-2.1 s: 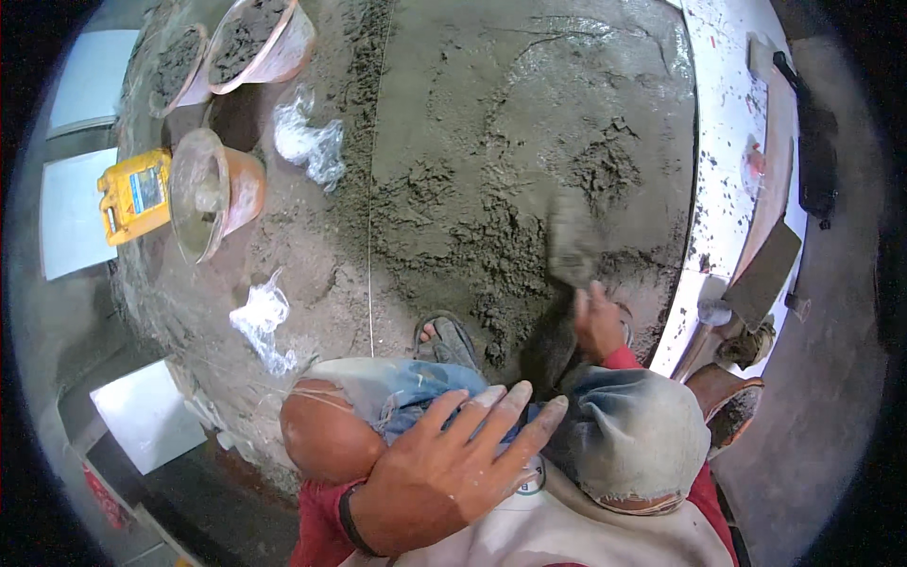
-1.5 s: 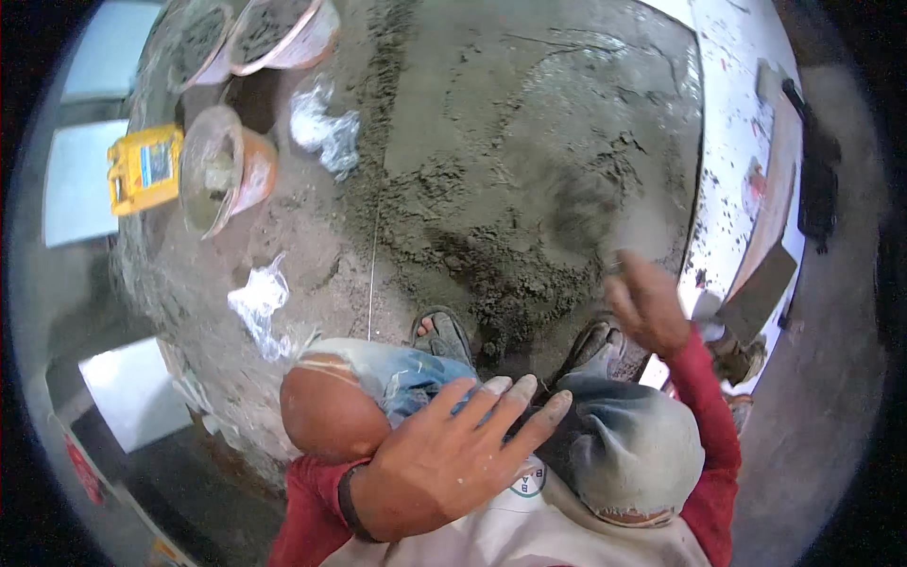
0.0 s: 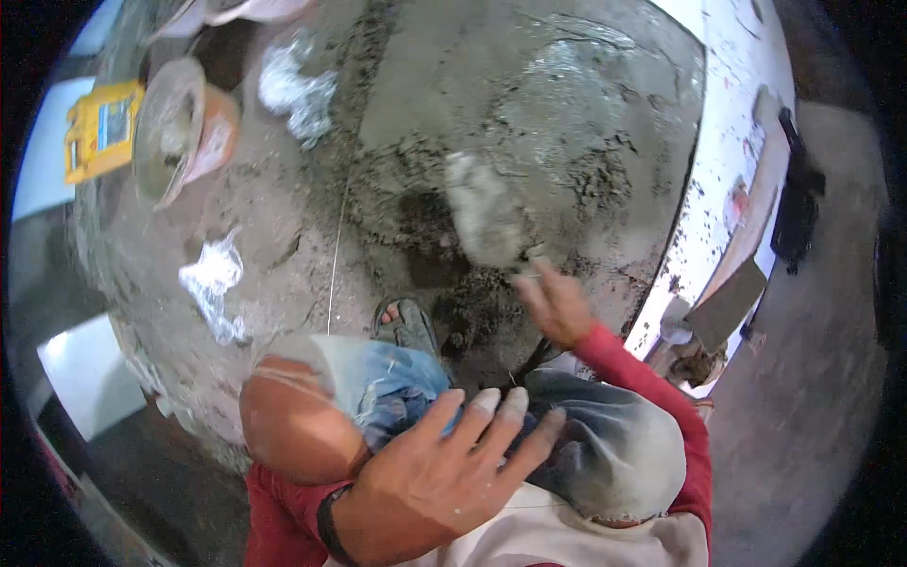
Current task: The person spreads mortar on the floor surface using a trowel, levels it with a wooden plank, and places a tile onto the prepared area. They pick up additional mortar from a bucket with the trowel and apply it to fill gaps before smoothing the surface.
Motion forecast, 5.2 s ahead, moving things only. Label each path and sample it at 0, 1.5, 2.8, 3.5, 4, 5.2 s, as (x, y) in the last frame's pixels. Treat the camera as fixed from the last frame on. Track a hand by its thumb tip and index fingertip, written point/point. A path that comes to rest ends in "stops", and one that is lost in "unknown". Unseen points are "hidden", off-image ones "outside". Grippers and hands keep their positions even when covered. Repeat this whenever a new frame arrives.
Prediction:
pointed trowel with wooden handle: (493, 220) (637, 291) (691, 230) (690, 212) (703, 234) (680, 426)
long wooden plank: (755, 213) (755, 213) (755, 213) (755, 213) (755, 213) (754, 241)
rectangular plastering float: (727, 305) (727, 305) (727, 305) (734, 313) (741, 394) (726, 415)
clear plastic cup with red tile spacers: (737, 203) (737, 203) (764, 305) (766, 322) stops
left hand: (522, 472)/(562, 419) (513, 448)/(545, 374) (662, 294)/(647, 281) (659, 279)/(646, 274) (670, 296)/(659, 287) (706, 334)/(703, 320)
right hand: (526, 288)/(533, 270) (627, 335)/(629, 334) (766, 293)/(775, 305) (723, 314)/(720, 320) (718, 414)/(728, 408) (701, 261)/(729, 268)

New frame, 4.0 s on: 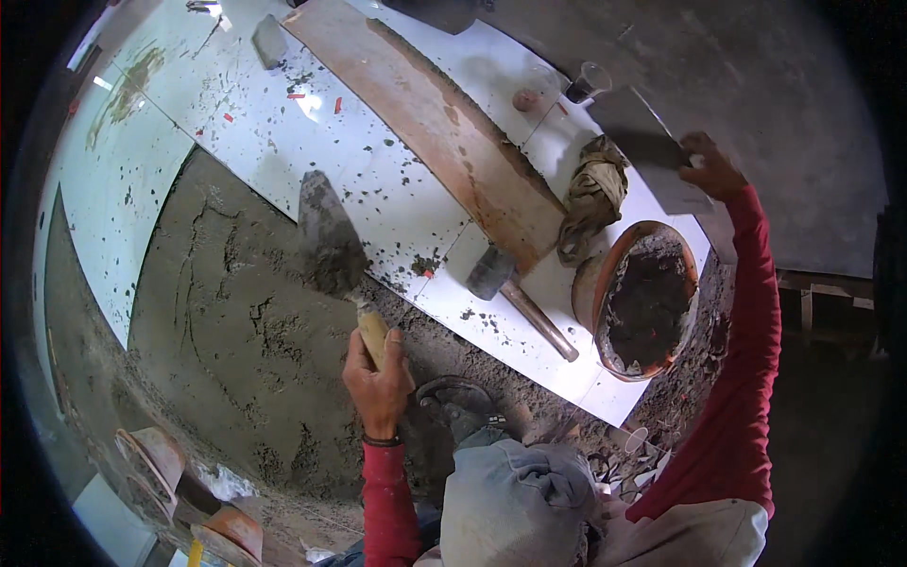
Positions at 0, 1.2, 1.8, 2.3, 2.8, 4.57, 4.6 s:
pointed trowel with wooden handle: (336, 255) (614, 336) (614, 336) (614, 336) (614, 336) hidden hidden
long wooden plank: (439, 128) (399, 97) (400, 69) (165, 270) (95, 282) (153, 231) (150, 233)
rectangular plastering float: (652, 149) (667, 207) (667, 207) hidden hidden hidden hidden
left hand: (395, 331)/(389, 334) (469, 281)/(459, 265) (399, 162)/(382, 151) (98, 162)/(77, 141) (75, 337)/(68, 298) (124, 304)/(114, 298) (124, 312)/(115, 305)
right hand: (681, 173)/(680, 149) (438, 175)/(467, 117) (492, 114)/(484, 92) (181, 205)/(131, 183) (150, 134)/(144, 119) (219, 87)/(222, 76) (215, 96)/(218, 86)

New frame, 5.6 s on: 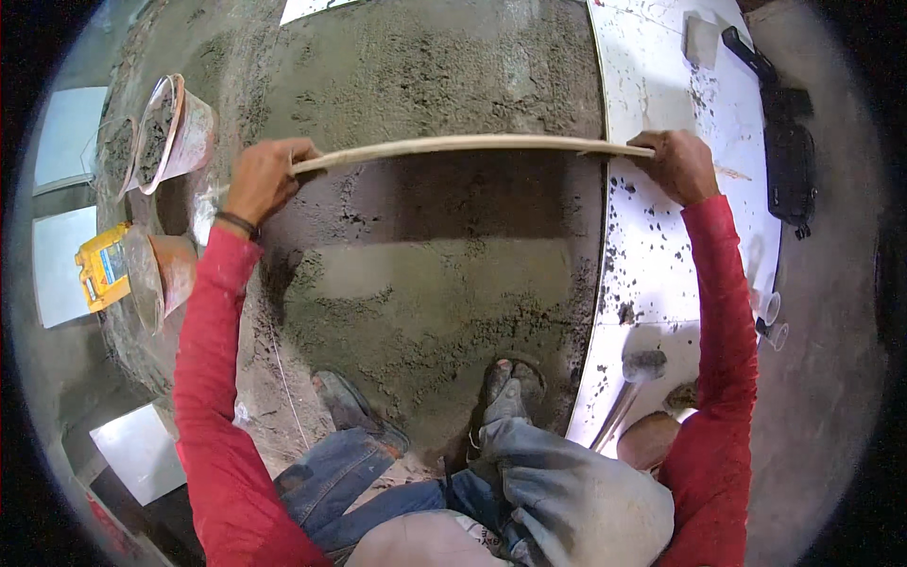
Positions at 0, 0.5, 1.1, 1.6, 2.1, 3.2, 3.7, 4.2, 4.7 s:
long wooden plank: (453, 145) (483, 157) (454, 91) (457, 20) (477, 28) (445, 222) (444, 88) (463, 103) (462, 70)
left hand: (300, 169)/(310, 157) (267, 203)/(275, 184) (239, 174)/(241, 157) (290, 54)/(302, 33) (307, 50)/(324, 29) (297, 246)/(316, 222) (248, 177)/(267, 144) (271, 163)/(288, 133) (302, 90)/(325, 63)
right hand: (639, 152)/(636, 147) (700, 185)/(725, 156) (717, 154)/(743, 139) (641, 34)/(639, 25) (651, 53)/(655, 44) (665, 224)/(664, 202) (692, 243)/(695, 232) (740, 175)/(764, 165) (647, 100)/(643, 82)

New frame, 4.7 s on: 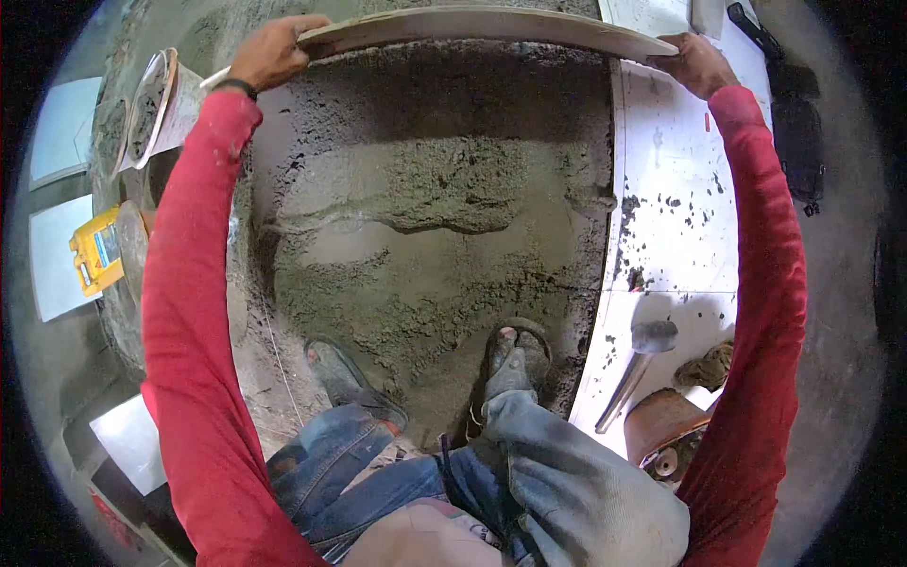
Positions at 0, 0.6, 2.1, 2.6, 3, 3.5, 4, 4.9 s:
pointed trowel with wooden handle: (666, 462) (666, 462) (666, 462) (666, 462) (666, 462) (688, 476) (679, 566) (297, 291)
long wooden plank: (461, 26) (478, 24) (466, 149) (467, 269) (407, 38) (291, 70) (171, 135) (134, 233)
left hand: (295, 51)/(319, 23) (283, 50)/(310, 23) (281, 189)/(312, 151) (264, 282)/(292, 244) (151, 236)/(154, 201) (196, 249)/(189, 231) (168, 251)/(147, 235) (168, 309)/(158, 303)
right hand: (653, 61)/(649, 44) (633, 48)/(638, 38) (658, 188)/(647, 159) (673, 309)/(681, 270) (647, 421)/(650, 423) (680, 459)/(701, 446) (528, 380)/(547, 363) (329, 322)/(334, 337)

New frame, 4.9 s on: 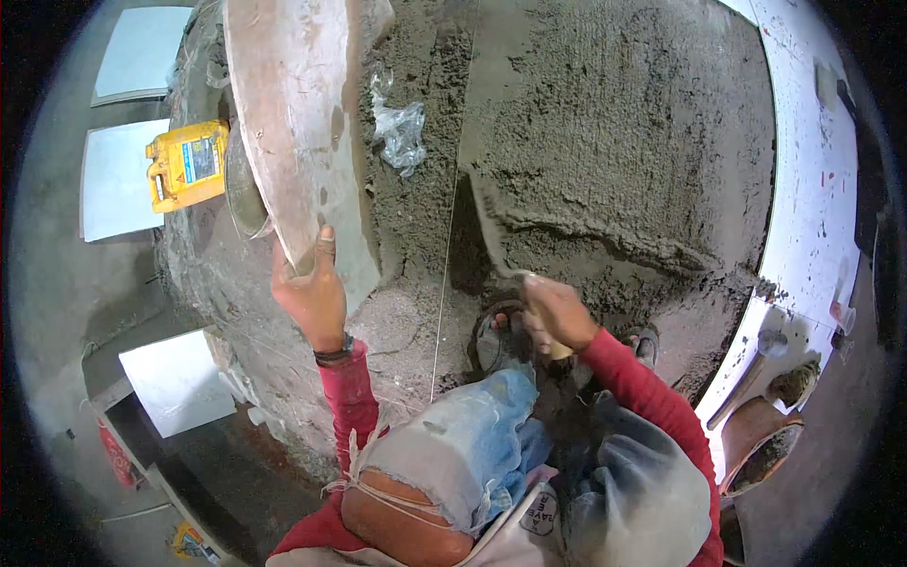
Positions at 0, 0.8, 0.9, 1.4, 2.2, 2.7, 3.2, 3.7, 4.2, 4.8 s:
pointed trowel with wooden handle: (493, 244) (663, 274) (625, 274) (720, 234) (710, 282) (728, 269) (732, 155) (734, 191) (702, 114) (683, 249)
long wooden plank: (300, 120) (338, 53) (310, 52) (348, 7) outside outside outside (390, 16) (371, 5) (369, 65)
left hand: (329, 228)/(308, 219) (346, 210)/(322, 201) (344, 213)/(321, 202) (365, 197)/(334, 185) (376, 192)/(348, 183) (372, 204)/(344, 191) (391, 193)/(365, 175) (377, 197)/(346, 182) (389, 194)/(365, 179) (389, 198)/(371, 182)
right hand: (535, 283)/(530, 300) (666, 320)/(655, 337) (650, 338)/(652, 339) (713, 294)/(725, 290) (693, 323)/(687, 325) (708, 269)/(685, 273) (719, 138)/(702, 138) (744, 233)/(756, 235) (703, 146)/(701, 162) (670, 285)/(669, 291)

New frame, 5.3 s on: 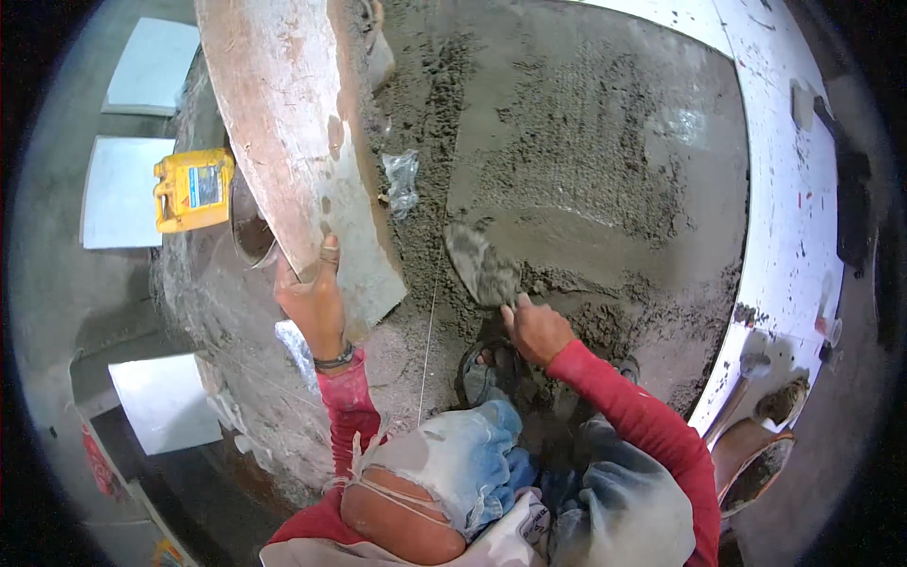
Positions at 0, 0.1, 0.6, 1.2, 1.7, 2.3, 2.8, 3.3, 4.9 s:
pointed trowel with wooden handle: (485, 269) (476, 299) (474, 219) (688, 391) (686, 432) stops
long wooden plank: (295, 142) (277, 155) (270, 192) (398, 33) (669, 93) (654, 79) (645, 96) (619, 229) (607, 176)
left hand: (323, 238)/(302, 228) (315, 248)/(295, 239) (300, 267)/(284, 261) (371, 164)/(349, 137) (508, 81)/(540, 59) (531, 55)/(555, 38) (527, 72)/(539, 65) (494, 219)/(526, 202) (454, 250)/(456, 238)
right hand: (507, 312)/(524, 310) (517, 323)/(532, 316) (507, 252)/(525, 257) (672, 441)/(679, 440) (788, 254)/(813, 234) (765, 122)/(765, 115) (773, 159)/(772, 148) (769, 275)/(766, 264) (775, 237)/(773, 226)

